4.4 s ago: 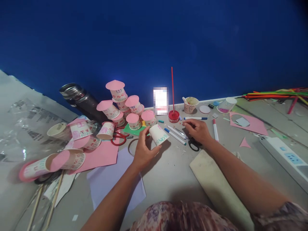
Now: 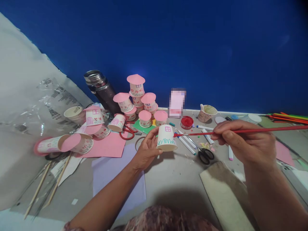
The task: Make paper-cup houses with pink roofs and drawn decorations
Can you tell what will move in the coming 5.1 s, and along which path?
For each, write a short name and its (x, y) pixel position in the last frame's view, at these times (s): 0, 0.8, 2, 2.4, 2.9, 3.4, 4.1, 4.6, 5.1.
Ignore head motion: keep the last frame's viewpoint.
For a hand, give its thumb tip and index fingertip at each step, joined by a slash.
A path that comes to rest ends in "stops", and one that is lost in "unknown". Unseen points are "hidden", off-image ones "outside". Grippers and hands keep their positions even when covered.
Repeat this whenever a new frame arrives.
white paper cup with drawn grass and window: (167, 139) (164, 142) (170, 145) (170, 144) (169, 142) (169, 141) (171, 144) stops
long red paintbrush: (241, 132) (232, 144) (190, 147) (220, 155) (252, 135) (246, 138) (244, 142) stops
left hand: (164, 152)/(161, 128) (161, 153)/(169, 139) (165, 161)/(165, 129) (166, 159)/(165, 130) (166, 156)/(162, 129) (166, 156)/(163, 130) (168, 159)/(165, 131) stops
right hand: (222, 131)/(216, 133) (201, 138)/(199, 128) (175, 160)/(175, 132) (198, 145)/(191, 130) (231, 130)/(221, 131) (221, 136)/(218, 136) (215, 143)/(212, 145) (216, 143)/(213, 147) (219, 142)/(216, 147)

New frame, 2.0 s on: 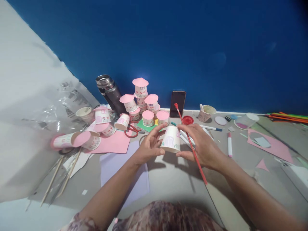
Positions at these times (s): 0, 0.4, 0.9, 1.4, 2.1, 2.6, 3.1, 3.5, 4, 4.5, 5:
long red paintbrush: (190, 141) (214, 144) (240, 126) (235, 128) (234, 132) (234, 132) (233, 133) (235, 132) (234, 132) (236, 132) (237, 133)
right hand: (175, 153)/(175, 128) (196, 137)/(190, 125) (223, 122)/(215, 124) (215, 128)/(213, 129) (210, 135)/(207, 136) (211, 135)/(209, 138) (213, 134)/(211, 138) (212, 133)/(210, 137) (211, 134)/(209, 137) (213, 135)/(212, 139) (214, 135)/(212, 139)

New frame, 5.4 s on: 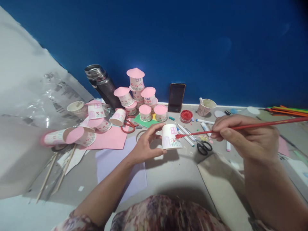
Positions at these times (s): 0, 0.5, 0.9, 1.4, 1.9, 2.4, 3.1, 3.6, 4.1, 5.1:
long red paintbrush: (242, 128) (242, 129) (245, 128) (245, 132) (245, 132) (245, 132) (246, 133) (248, 135) stops
right hand: (216, 129)/(214, 133) (217, 130)/(215, 136) (220, 130)/(217, 133) (220, 135)/(219, 139) (218, 136)/(216, 140) (218, 135)/(216, 139) (220, 137)/(217, 139) (223, 138)/(221, 140) (223, 139)/(220, 142) (225, 136)/(223, 139)

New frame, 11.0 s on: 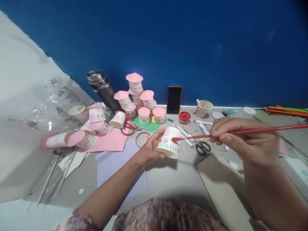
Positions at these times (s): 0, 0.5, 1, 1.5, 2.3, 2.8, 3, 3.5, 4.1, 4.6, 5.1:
white paper cup with drawn grass and window: (169, 142) (168, 142) (167, 141) (166, 142) (167, 141) (166, 140) (166, 141) (167, 141) (166, 136) (171, 136) (161, 134)
long red paintbrush: (240, 133) (240, 133) (242, 131) (242, 130) (239, 131) (239, 130) (239, 131) (243, 124) (188, 141) (188, 136) (222, 117)
left hand: (166, 158)/(169, 131) (166, 158)/(168, 130) (166, 157)/(167, 129) (164, 157)/(168, 130) (166, 156)/(166, 128) (166, 157)/(167, 128) (166, 157)/(167, 129) (165, 157)/(168, 129) (169, 156)/(163, 124) (167, 149)/(167, 122) (162, 145)/(158, 124)
right hand: (216, 135)/(214, 138) (216, 136)/(213, 139) (219, 134)/(217, 137) (218, 133)/(217, 136) (215, 133)/(214, 136) (218, 132)/(217, 135) (215, 132)/(214, 136) (229, 124)/(222, 125) (171, 153)/(173, 121) (179, 145)/(174, 121) (203, 116)/(198, 119)

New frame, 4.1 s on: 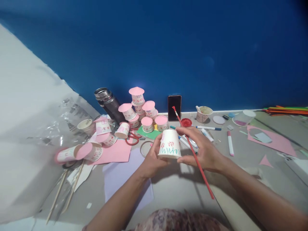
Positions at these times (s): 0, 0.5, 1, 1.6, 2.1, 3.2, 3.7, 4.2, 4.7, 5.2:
long red paintbrush: (191, 148) (190, 143) (220, 123) (211, 129) (214, 132) (218, 133) (219, 133) (219, 133) (218, 133) (216, 133)
left hand: (174, 164)/(166, 132) (171, 157)/(169, 131) (166, 154)/(161, 133) (167, 153)/(161, 133) (170, 156)/(163, 135) (168, 159)/(165, 137) stops
right hand: (175, 161)/(174, 129) (182, 153)/(176, 129) (202, 123)/(198, 126) (198, 130)/(198, 132) (195, 134)/(195, 138) (193, 138)/(193, 140) stops

